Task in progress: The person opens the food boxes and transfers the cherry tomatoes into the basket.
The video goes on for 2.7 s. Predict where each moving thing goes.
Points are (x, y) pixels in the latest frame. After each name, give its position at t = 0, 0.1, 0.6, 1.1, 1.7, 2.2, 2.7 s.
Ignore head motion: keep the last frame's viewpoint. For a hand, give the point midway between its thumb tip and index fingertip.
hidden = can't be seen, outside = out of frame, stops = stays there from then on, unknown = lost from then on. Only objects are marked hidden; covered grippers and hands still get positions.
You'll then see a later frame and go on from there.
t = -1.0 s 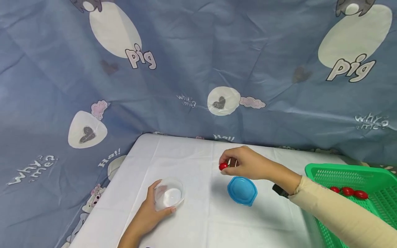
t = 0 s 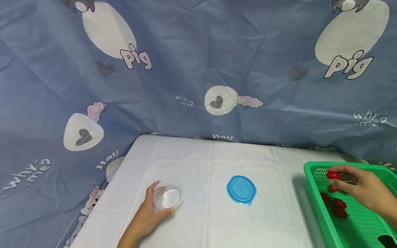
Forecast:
red cherry tomato: (333, 176) (336, 178) (331, 187) (324, 190) (324, 193) (324, 193) hidden
right hand: (324, 177) (327, 178) (322, 190) (318, 192) (319, 185) (310, 173) (290, 174)

